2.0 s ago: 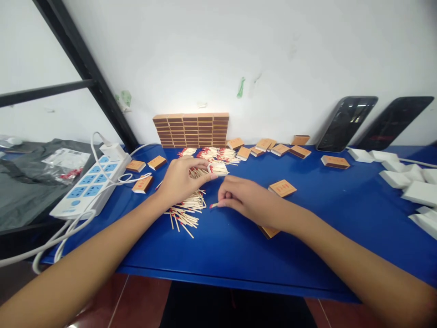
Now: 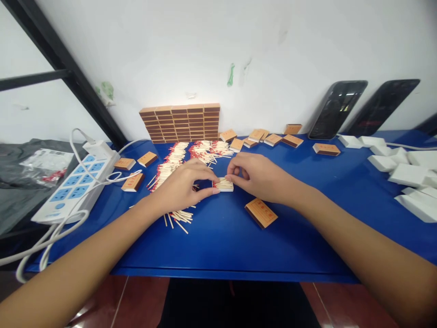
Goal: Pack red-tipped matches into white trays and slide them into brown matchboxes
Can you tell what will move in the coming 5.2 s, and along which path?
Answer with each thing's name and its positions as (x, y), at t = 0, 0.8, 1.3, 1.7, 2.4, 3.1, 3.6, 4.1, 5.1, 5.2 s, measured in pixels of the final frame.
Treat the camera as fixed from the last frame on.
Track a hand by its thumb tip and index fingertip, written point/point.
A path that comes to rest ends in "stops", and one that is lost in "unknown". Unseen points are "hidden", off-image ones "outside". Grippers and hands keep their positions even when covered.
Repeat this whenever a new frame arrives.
white matchbox tray: (223, 185) (215, 177) (213, 176) (214, 178) (218, 184) (217, 180) (215, 180) (215, 178) (219, 184) (220, 183)
few red-tipped matches: hidden hidden (202, 203) (215, 179) (218, 181) hidden hidden hidden hidden hidden
few red-tipped matches: hidden hidden (203, 214) (203, 214) (203, 214) (203, 214) (211, 216) (206, 220) (218, 179) (219, 179)
left hand: (220, 193)/(222, 188) (210, 183)/(214, 167) (209, 182)/(211, 164) (212, 186)/(213, 165) (215, 192)/(219, 168) (212, 186)/(216, 166) (213, 186)/(216, 165) (213, 185)/(216, 164) (217, 192)/(217, 181) (218, 192)/(218, 178)
right hand: (229, 178)/(232, 180) (185, 227)/(188, 218) (210, 202)/(215, 208) (221, 178)/(227, 182) (225, 179)/(226, 184) (207, 216)/(212, 215) (214, 202)/(221, 208) (215, 211)/(221, 217) (222, 178)/(224, 182) (220, 177)/(222, 180)

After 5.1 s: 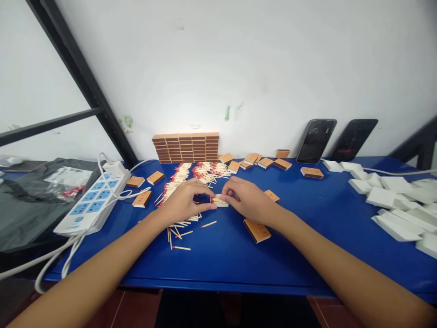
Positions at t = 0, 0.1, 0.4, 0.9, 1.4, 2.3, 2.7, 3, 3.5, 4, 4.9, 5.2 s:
brown matchbox sleeve: (257, 231) (257, 231) (257, 231) (257, 231) (257, 231) (248, 201) (248, 200) (239, 198) (237, 197) (237, 197) (241, 191) (240, 193)
left hand: (218, 208)/(218, 198) (219, 208)/(219, 195) (220, 211)/(222, 183) (219, 210)/(222, 180) (220, 210)/(220, 189) (218, 209)/(216, 197) (219, 209)/(218, 199) (220, 208)/(219, 197) (221, 210)/(222, 196) (220, 205)/(222, 188) (219, 204)/(227, 190) (218, 203)/(226, 191)
right hand: (223, 195)/(225, 198) (221, 194)/(223, 196) (220, 196)/(222, 199) (224, 198)/(215, 200) (237, 196)/(237, 193) (245, 209)/(243, 197) (246, 205)/(247, 196) (237, 205)/(239, 194) (234, 206)/(234, 193) (233, 204)/(235, 194) (238, 195)/(238, 186) (238, 198)/(237, 188)

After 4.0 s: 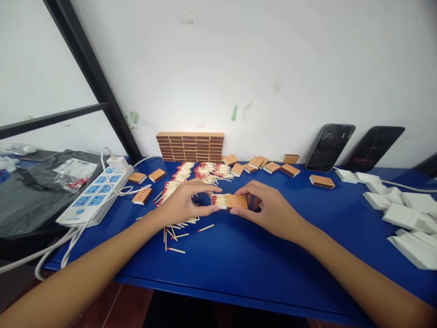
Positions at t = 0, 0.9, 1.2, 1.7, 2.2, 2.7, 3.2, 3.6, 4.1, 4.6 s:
brown matchbox sleeve: (237, 202) (241, 196) (240, 199) (238, 201) (225, 222) (225, 219) (228, 209) (220, 190) (212, 182) (214, 181)
left hand: (218, 209)/(221, 192) (217, 208)/(226, 194) (216, 207)/(226, 196) (220, 211)/(225, 187) (223, 245)/(230, 197) (224, 237)/(225, 208) (224, 227)/(223, 204) (218, 200)/(215, 185) (210, 191)/(207, 175) (211, 190)/(207, 177)
right hand: (232, 209)/(235, 199) (237, 201)/(238, 191) (238, 204)/(238, 193) (234, 208)/(235, 196) (223, 235)/(219, 217) (224, 231)/(217, 209) (223, 218)/(225, 198) (225, 213)/(221, 184) (225, 157)/(234, 150) (236, 158)/(234, 151)

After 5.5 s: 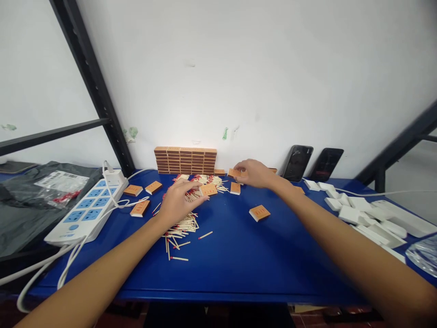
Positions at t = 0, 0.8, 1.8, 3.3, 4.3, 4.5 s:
brown matchbox sleeve: (208, 190) (234, 208) stops
brown matchbox: (236, 173) (224, 171) (221, 171) stops
white matchbox tray: (311, 184) (311, 184) (311, 184) (313, 185) (218, 207) (210, 196)
left hand: (206, 197)/(201, 186) (205, 193)/(205, 181) (202, 191)/(204, 186) (196, 184)/(197, 176) (216, 214)/(214, 203) (210, 202)/(207, 194)
right hand: (236, 179)/(234, 173) (228, 176)/(230, 173) (231, 182)/(234, 182) (313, 183)/(320, 183) (224, 212)/(222, 212) (215, 233)/(214, 228)

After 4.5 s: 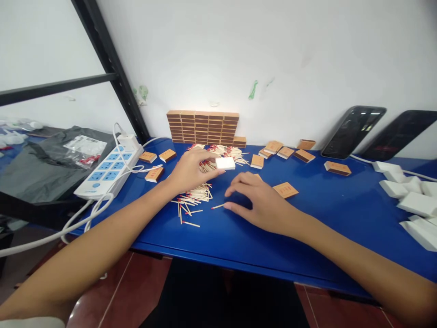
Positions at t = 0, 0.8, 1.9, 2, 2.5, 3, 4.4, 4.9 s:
white matchbox tray: (225, 163) (220, 162) (224, 167) (224, 167) (229, 171) (224, 167) (223, 170) (229, 173)
red-tipped match: (218, 206) (188, 224) (198, 227) (200, 225) (230, 173) hidden hidden hidden
red-tipped match: (191, 224) (188, 225) (198, 227) (200, 225) (229, 173) hidden hidden hidden
few red-tipped matches: hidden hidden hidden hidden hidden hidden (196, 217) (228, 175)
left hand: (225, 171)/(222, 162) (224, 170)/(220, 160) (226, 177)/(223, 164) (226, 177)/(224, 165) (229, 183)/(228, 170) (226, 175)/(223, 163) (226, 178)/(224, 165) (227, 184)/(229, 169)
right hand: (227, 203)/(227, 198) (195, 225)/(199, 226) (205, 222)/(210, 226) (207, 219)/(211, 223) (235, 173)/(234, 175) (209, 203)/(211, 205) (203, 212)/(207, 214) (236, 174)/(235, 177)

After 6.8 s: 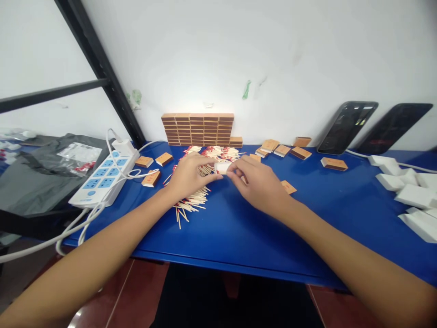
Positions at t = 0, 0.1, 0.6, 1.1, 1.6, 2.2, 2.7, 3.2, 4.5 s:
white matchbox tray: (223, 168) (220, 166) (218, 163) (213, 157) (216, 159) (227, 170) (221, 163) stops
few red-tipped matches: hidden hidden hidden hidden (198, 209) (228, 167) hidden hidden hidden
left hand: (222, 177)/(220, 164) (220, 172)/(217, 162) (218, 170)/(214, 161) (215, 164)/(210, 155) (218, 165)/(212, 157) (226, 182)/(224, 165) (219, 170)/(217, 160) stops
right hand: (230, 174)/(229, 177) (220, 186)/(220, 188) (214, 193)/(215, 197) (215, 203)/(214, 206) (208, 207)/(209, 211) (237, 171)/(237, 174) (209, 202)/(210, 201) (211, 202)/(213, 206) (208, 208)/(211, 213)

